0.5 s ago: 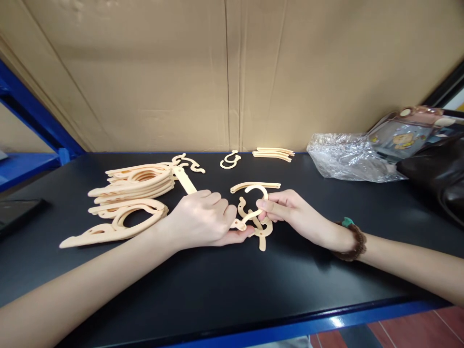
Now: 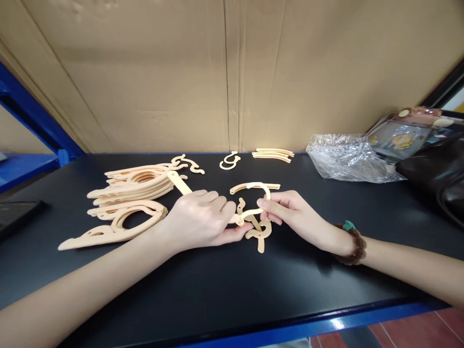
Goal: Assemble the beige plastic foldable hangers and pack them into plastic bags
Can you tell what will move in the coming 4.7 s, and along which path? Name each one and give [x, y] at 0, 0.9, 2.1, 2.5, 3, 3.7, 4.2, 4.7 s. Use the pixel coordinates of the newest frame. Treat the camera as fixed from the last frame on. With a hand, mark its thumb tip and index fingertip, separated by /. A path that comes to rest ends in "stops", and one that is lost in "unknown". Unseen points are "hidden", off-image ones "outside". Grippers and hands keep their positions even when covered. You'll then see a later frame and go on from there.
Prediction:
beige plastic hanger hook: [266, 197] [230, 149] [223, 158] [229, 164] [240, 171] [242, 172] [236, 174] [237, 182]
beige curved hanger arm: [188, 193] [213, 194] [206, 206] [206, 210] [204, 221] [204, 222] [202, 223] [201, 226]
beige curved hanger arm: [254, 186] [254, 186] [255, 190] [253, 189] [255, 196] [256, 198] stops
left hand: [250, 222]/[219, 222] [232, 185]/[231, 180] [228, 181]/[228, 185] [233, 185]/[235, 187] [238, 196]/[242, 190] [236, 198]/[242, 195] [237, 198]/[236, 202] [237, 201]/[242, 199]
right hand: [257, 201]/[266, 224] [266, 184]/[262, 179] [264, 184]/[269, 190] [268, 180]/[267, 188] [268, 182]/[268, 190] [268, 184]/[268, 192] stops

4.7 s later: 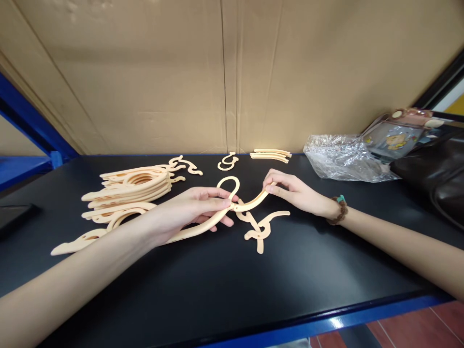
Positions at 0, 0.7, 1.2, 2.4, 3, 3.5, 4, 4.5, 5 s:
beige plastic hanger hook: [236, 183] [230, 179] [234, 178] [238, 182] [237, 179] [235, 180] [230, 166] [229, 165] [226, 157]
beige curved hanger arm: [199, 228] [196, 231] [200, 234] [200, 233] [202, 232] [207, 228] [209, 216] [213, 211] [223, 198]
beige curved hanger arm: [255, 202] [254, 199] [254, 200] [255, 204] [254, 204] [250, 206] [251, 195] [252, 194] [254, 184]
left hand: [236, 202]/[240, 200] [232, 193]/[234, 199] [238, 202]/[247, 205] [240, 203]/[248, 202] [239, 199]/[246, 202] [239, 200]/[241, 206] [234, 193]/[235, 191] [235, 195]/[232, 199] [234, 199]/[231, 180]
right hand: [266, 187]/[266, 195] [266, 185]/[271, 194] [265, 186]/[271, 196] [264, 188]/[267, 197] [262, 188]/[267, 197] [259, 191]/[263, 199] [262, 185]/[265, 193] [262, 184]/[268, 193] [267, 177]/[275, 188]

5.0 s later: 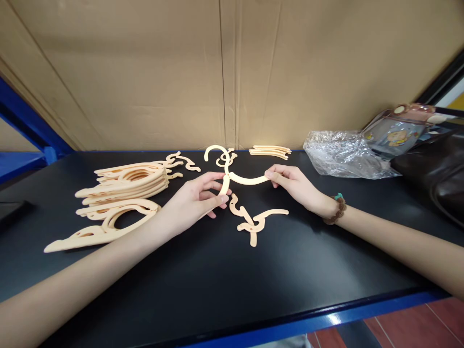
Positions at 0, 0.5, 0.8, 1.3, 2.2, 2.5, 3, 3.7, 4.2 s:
beige plastic hanger hook: [224, 153] [227, 154] [235, 146] [260, 135] [294, 124] [270, 144] [258, 173] [259, 173] [267, 177]
beige curved hanger arm: [221, 194] [220, 194] [221, 190] [236, 169] [247, 169] [248, 203] [245, 207] [251, 213] [255, 212]
beige curved hanger arm: [252, 181] [254, 183] [256, 188] [268, 174] [285, 166] [280, 175] [284, 180] [289, 186] [303, 188]
beige hanger end extension: [246, 217] [246, 217] [246, 217] [246, 217] [213, 205] [208, 202] [208, 202] [197, 211] [206, 201]
beige hanger end extension: [262, 222] [262, 222] [262, 222] [262, 222] [220, 221] [214, 219] [214, 217] [216, 227] [223, 251]
left hand: [232, 195]/[229, 176] [227, 195]/[231, 178] [229, 191]/[231, 176] [225, 196]/[242, 194] [231, 207]/[220, 201] [211, 199]/[213, 190] [216, 198]/[215, 195] [220, 189]/[219, 193] [232, 190]/[222, 191]
right hand: [266, 173]/[274, 185] [266, 174]/[266, 181] [255, 196]/[259, 193] [264, 179]/[266, 175] [275, 163]/[285, 179] [266, 173]/[285, 188] [259, 185]/[270, 184] [252, 224]/[247, 219] [253, 220]/[247, 216]

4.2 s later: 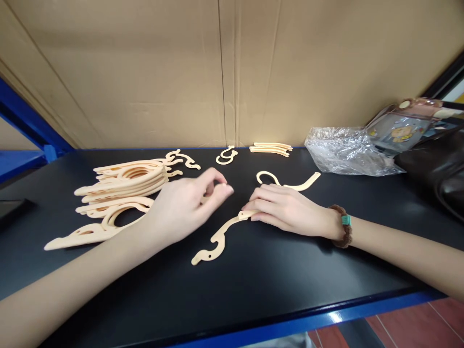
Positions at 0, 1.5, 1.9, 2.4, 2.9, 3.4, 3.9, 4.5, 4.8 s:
beige plastic hanger hook: [268, 174] [253, 180] [255, 182] [254, 184] [253, 184] [252, 183] [253, 183] [264, 177] [278, 176]
beige curved hanger arm: [255, 210] [258, 213] [259, 213] [258, 215] [255, 215] [254, 216] [253, 214] [247, 200] [248, 199]
beige curved hanger arm: [304, 186] [266, 173] [267, 173] [266, 174] [265, 175] [265, 175] [266, 175] [267, 174] [303, 182]
beige hanger end extension: [205, 199] [232, 223] [233, 222] hidden hidden hidden [221, 222] [218, 183] [224, 176]
left hand: [231, 188]/[221, 189] [248, 227]/[222, 225] [246, 225]/[221, 226] [245, 226]/[221, 228] [243, 226]/[219, 228] [244, 227]/[220, 229] [232, 222]/[215, 225] [212, 193]/[226, 198] [211, 192]/[225, 198]
right hand: [253, 218]/[247, 214] [249, 222]/[249, 223] [248, 222]/[249, 221] [250, 223]/[249, 224] [248, 223]/[254, 221] [247, 224]/[254, 223] [250, 224]/[252, 219] [254, 207]/[256, 206] [250, 206]/[261, 199]

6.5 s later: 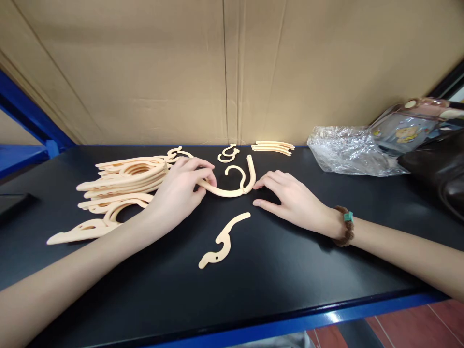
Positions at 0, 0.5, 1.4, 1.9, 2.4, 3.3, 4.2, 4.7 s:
beige plastic hanger hook: [237, 169] [226, 195] [215, 201] [219, 216] hidden hidden hidden hidden
beige curved hanger arm: [220, 191] [204, 207] hidden hidden [202, 190] [193, 187] [188, 189] [187, 191]
beige curved hanger arm: [252, 174] [233, 208] [214, 220] [230, 216] [230, 221] [232, 207] [235, 213] [233, 217]
beige hanger end extension: [202, 181] [216, 183] hidden hidden [220, 186] [209, 177] [202, 177] [202, 179]
beige hanger end extension: [226, 242] [230, 244] [260, 204] [268, 185] [267, 198] [263, 206] [270, 208] [269, 208]
left hand: [205, 183]/[212, 189] [214, 179]/[218, 191] [229, 200]/[220, 192] [238, 216]/[245, 200] [239, 221]/[229, 223] [242, 210]/[231, 218] [247, 214]/[234, 223] [248, 217]/[232, 225]
right hand: [256, 202]/[256, 193] [254, 227]/[244, 216] [255, 210]/[256, 209] [262, 190]/[264, 190] [261, 198]/[258, 203] [259, 206]/[256, 208] [259, 224]/[258, 218] [253, 224]/[257, 216]

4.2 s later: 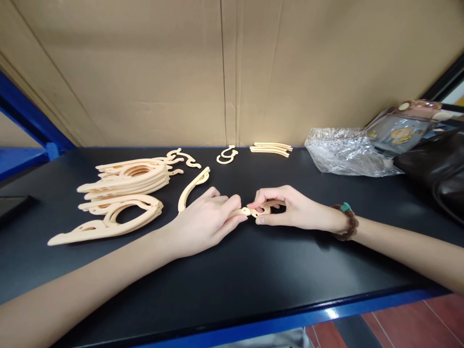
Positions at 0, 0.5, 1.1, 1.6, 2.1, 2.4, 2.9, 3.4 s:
beige plastic hanger hook: hidden hidden hidden [220, 198] [230, 171] [239, 166] [244, 188] [248, 188]
beige curved hanger arm: [187, 190] [186, 192] [186, 197] [186, 199] [216, 193] [222, 188] [233, 201] [236, 202]
beige curved hanger arm: [233, 214] [231, 217] [249, 203] [243, 206] [252, 191] [259, 186] [263, 193] [257, 194]
beige hanger end extension: [201, 179] [201, 181] [177, 193] [177, 192] [177, 191] [191, 186] [213, 179] [219, 178]
beige hanger end extension: [267, 208] [266, 209] [259, 196] [255, 187] [267, 182] [288, 171] [261, 176] [242, 178]
left hand: [245, 214]/[233, 224] [246, 217]/[230, 225] [232, 209]/[232, 208] [224, 203]/[235, 202] [216, 195]/[229, 190] [209, 195]/[228, 190] [220, 199]/[241, 199] [229, 200]/[240, 197]
right hand: [256, 224]/[256, 218] [251, 224]/[254, 216] [274, 186]/[273, 189] [257, 198]/[266, 193] [264, 193]/[269, 195] [281, 187]/[272, 188] [277, 186]/[261, 178] [255, 204]/[251, 190]

